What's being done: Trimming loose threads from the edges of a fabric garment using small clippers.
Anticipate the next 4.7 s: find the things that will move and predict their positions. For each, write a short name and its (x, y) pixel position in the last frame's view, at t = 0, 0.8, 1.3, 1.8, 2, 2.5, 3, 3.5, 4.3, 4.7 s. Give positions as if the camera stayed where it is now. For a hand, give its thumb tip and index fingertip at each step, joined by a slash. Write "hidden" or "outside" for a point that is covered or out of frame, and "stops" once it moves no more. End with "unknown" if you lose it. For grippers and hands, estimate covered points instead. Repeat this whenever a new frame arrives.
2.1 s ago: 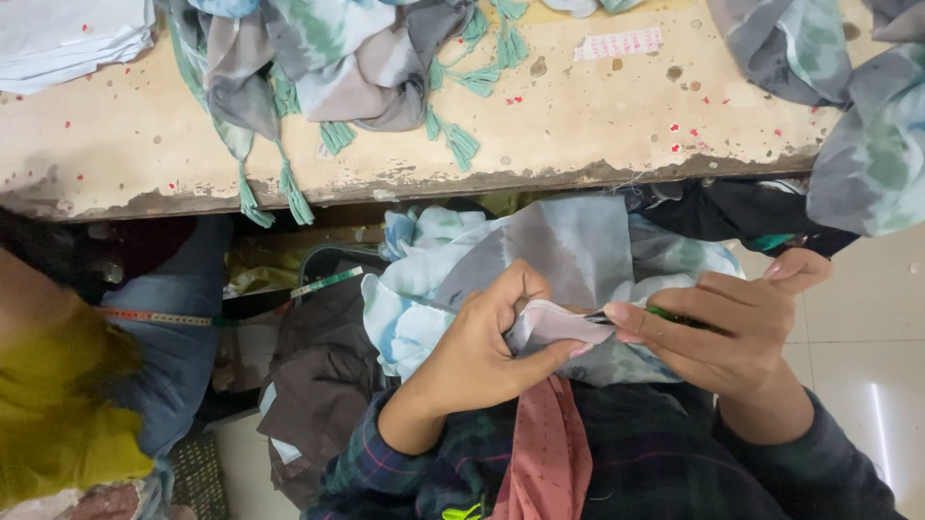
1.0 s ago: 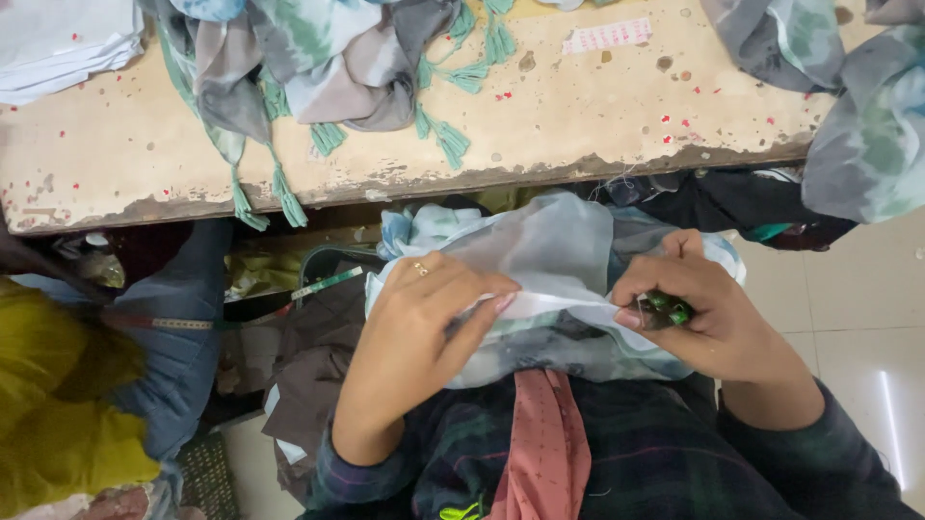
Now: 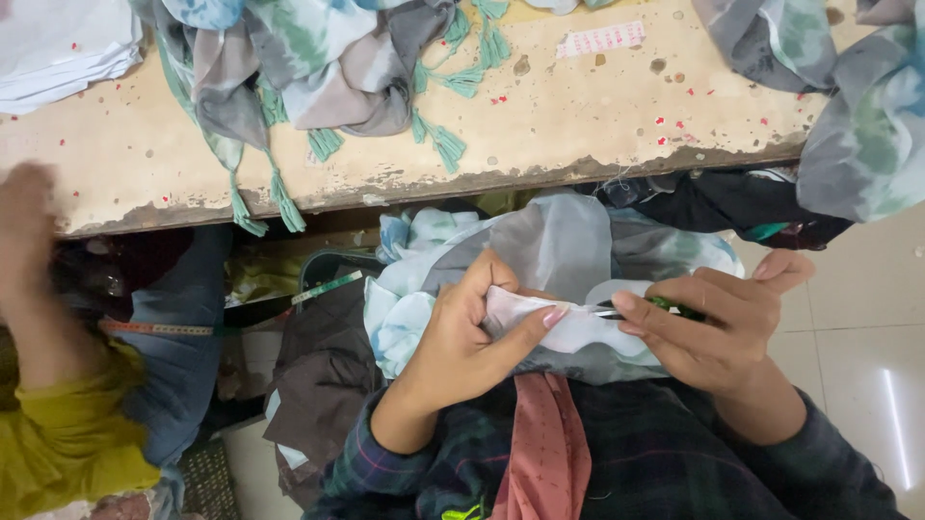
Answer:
blue, green and grey tie-dye scarf: (549, 277) (506, 297) (428, 315) (530, 328) (523, 333) (464, 333) (516, 311) (484, 311) (553, 276) (512, 289)
small green thread clippers: (653, 306) (618, 334) (655, 291) hidden hidden hidden (763, 299) (585, 293) (687, 277) (773, 286)
left hand: (552, 311)/(505, 310) (408, 313)/(352, 346) outside (332, 383)/(261, 415) (374, 380)/(324, 421) (147, 323)/(107, 352) (384, 295)/(344, 331) (346, 310)/(311, 348) (563, 307)/(580, 305) (108, 340)/(110, 344)
right hand: (624, 314)/(617, 308) (584, 361)/(607, 345) (655, 311)/(642, 275) (860, 440)/(881, 368) (604, 410)/(615, 350) (827, 346)/(817, 290) (706, 299)/(706, 284) (565, 292)/(557, 276) (669, 260)/(668, 253) (778, 272)/(774, 253)

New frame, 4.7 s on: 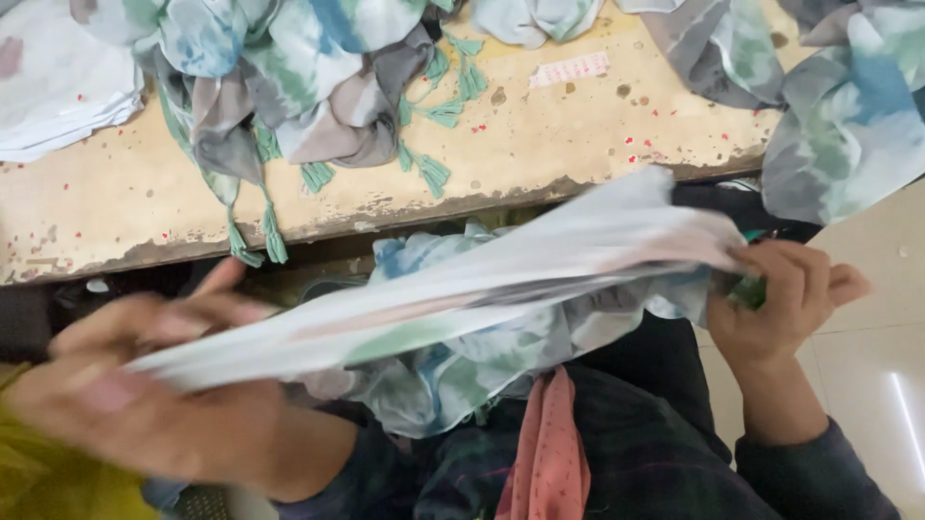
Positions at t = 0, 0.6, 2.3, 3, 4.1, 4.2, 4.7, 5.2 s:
blue, green and grey tie-dye scarf: (491, 303) (531, 314) (489, 335) (487, 323) (497, 298) stops
small green thread clippers: (746, 289) hidden hidden (561, 315) (591, 309) (605, 306) (617, 331) (595, 325)
left hand: (109, 364)/(111, 369) (442, 316)/(399, 326) outside (395, 322)/(355, 342) (528, 353)/(491, 348) (528, 354)/(490, 346) (532, 346)/(489, 339) (527, 344)/(484, 345)
right hand: (750, 276)/(743, 257) (746, 273)/(743, 267) (800, 246)/(824, 226) (525, 326)/(490, 292) (539, 314)/(542, 314) (549, 311)/(555, 310) (557, 344)/(554, 335) (573, 349)/(564, 308)

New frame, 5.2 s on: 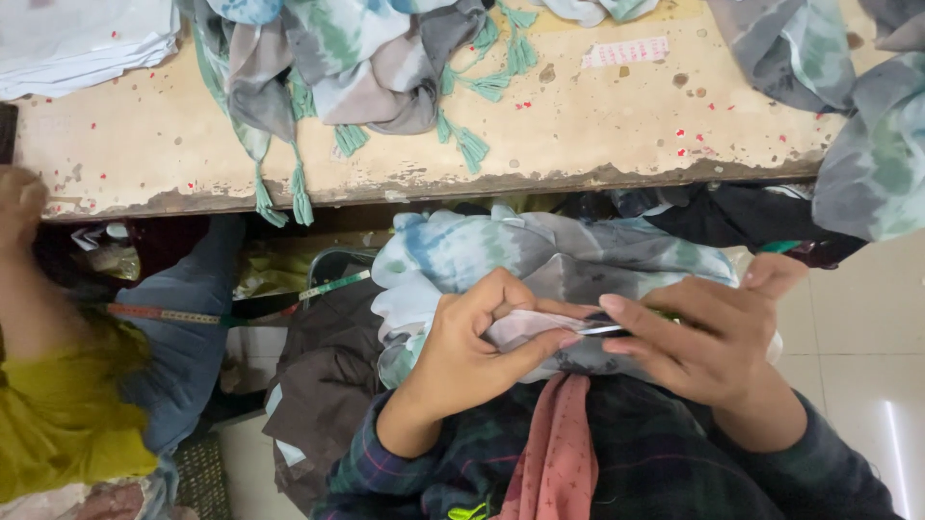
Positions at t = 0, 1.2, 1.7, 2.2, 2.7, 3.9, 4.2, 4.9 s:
blue, green and grey tie-dye scarf: (542, 277) (556, 292) (560, 293) (555, 288) (560, 279) (552, 268) (555, 266) (558, 282)
small green thread clippers: (639, 321) (749, 283) (721, 279) (607, 322) (654, 325) (655, 308) (670, 273) (681, 307)
left hand: (571, 333)/(525, 329) (518, 328)/(474, 317) (497, 330)/(458, 321) (565, 356)/(551, 273) (596, 343)/(582, 290) (587, 343)/(617, 278) (586, 342)/(610, 259) (602, 335)/(612, 280)
right hand: (612, 343)/(607, 301) (708, 267)/(704, 280) (667, 265)/(663, 239) (591, 328)/(565, 316) (602, 335)/(594, 320) (626, 304)/(648, 324) (638, 295)/(615, 266) (629, 298)/(622, 299)

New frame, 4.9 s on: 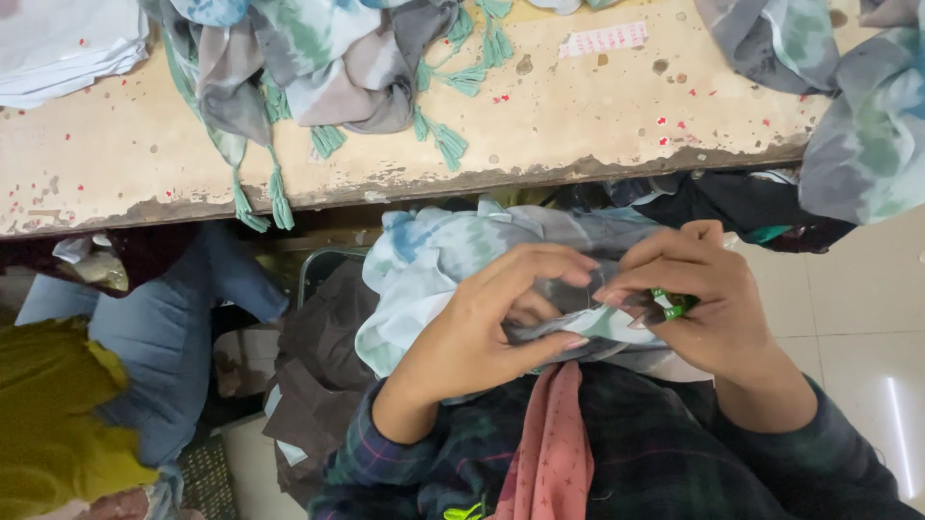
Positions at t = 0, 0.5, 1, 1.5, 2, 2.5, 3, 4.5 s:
blue, green and grey tie-dye scarf: (538, 282) (525, 266) (526, 258) (525, 261) (523, 264) (540, 279) (541, 286) (519, 284)
small green thread clippers: (665, 302) (668, 274) (629, 284) (623, 288) (643, 286) (754, 213) (635, 315) (690, 300)
left hand: (581, 337)/(589, 280) (571, 335)/(598, 287) (566, 335)/(590, 272) (569, 336)/(596, 276) (567, 335)/(593, 252) (545, 339)/(548, 235) (459, 311)/(453, 258) (497, 326)/(466, 343)
right hand: (613, 294)/(605, 296) (626, 304)/(617, 249) (620, 286)/(611, 286) (608, 294)/(629, 301) (619, 293)/(602, 283) (710, 178)/(729, 195) (615, 328)/(599, 313) (671, 314)/(659, 291)

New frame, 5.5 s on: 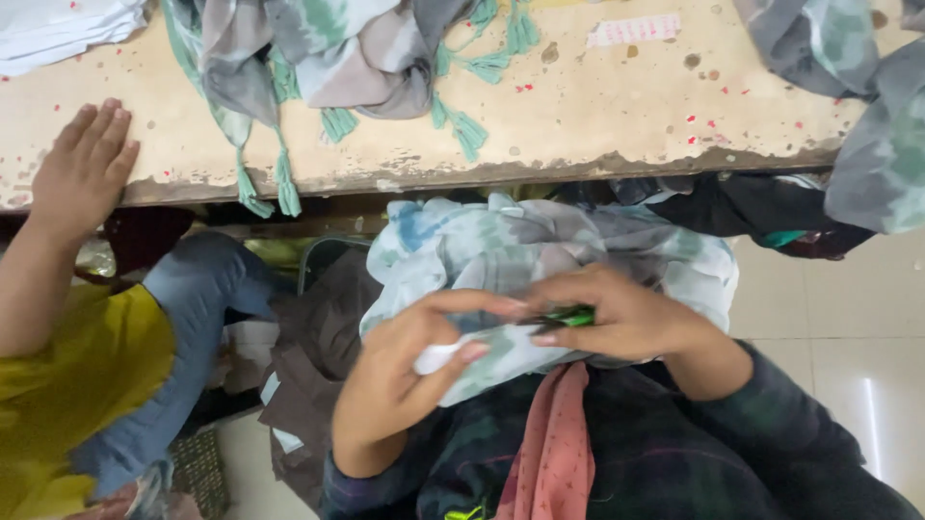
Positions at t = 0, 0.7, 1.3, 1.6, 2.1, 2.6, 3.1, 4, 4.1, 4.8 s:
blue, green and grey tie-dye scarf: (538, 274) (533, 293) (513, 275) (526, 277) (519, 272) (511, 269) (524, 279) (519, 297) (524, 294) (537, 277)
small green thread clippers: (564, 318) (802, 233) (541, 318) (579, 306) (613, 277) (585, 299) (609, 293) (710, 269) (683, 276) (713, 220)
left hand: (481, 348)/(457, 358) (380, 336)/(374, 349) (501, 375)/(477, 257) (527, 331)/(514, 266) (531, 340)/(558, 298) (524, 345)/(544, 273) (454, 308)/(441, 259) (312, 273)/(239, 211) (373, 261)/(326, 202) (568, 305)/(516, 311)
right hand: (537, 341)/(506, 316) (780, 227)/(780, 212) (533, 319)/(506, 315) (568, 295)/(545, 305) (580, 269)/(576, 278) (564, 300)/(569, 314) (576, 315)/(564, 303) (668, 290)/(656, 273) (640, 297)/(633, 280) (672, 202)/(687, 198)

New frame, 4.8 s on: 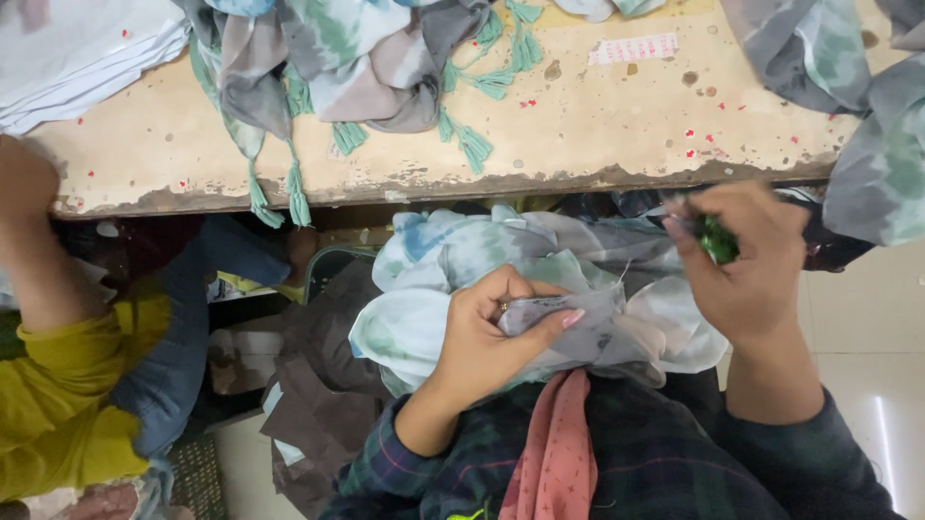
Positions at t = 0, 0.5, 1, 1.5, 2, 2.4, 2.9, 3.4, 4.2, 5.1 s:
small green thread clippers: (713, 235) (650, 289) (722, 255) (663, 307) (660, 321) (661, 326) (663, 314) (652, 319) (752, 361) (637, 319)
left hand: (572, 317)/(521, 322) (583, 329)/(540, 326) (579, 328)/(531, 325) (573, 328)/(525, 322) (579, 331)/(532, 322) (579, 333)/(531, 322) (582, 331)/(531, 323) (576, 329)/(531, 310) (548, 353)/(505, 390) (562, 361)/(526, 388)
right hand: (672, 217)/(687, 213) (638, 271)/(601, 283) (673, 247)/(673, 215) (632, 313)/(635, 308) (641, 317)/(630, 320) (647, 317)/(640, 325) (686, 310)/(633, 316) (638, 323)/(635, 295) (738, 384)/(695, 398) (637, 325)/(639, 314)

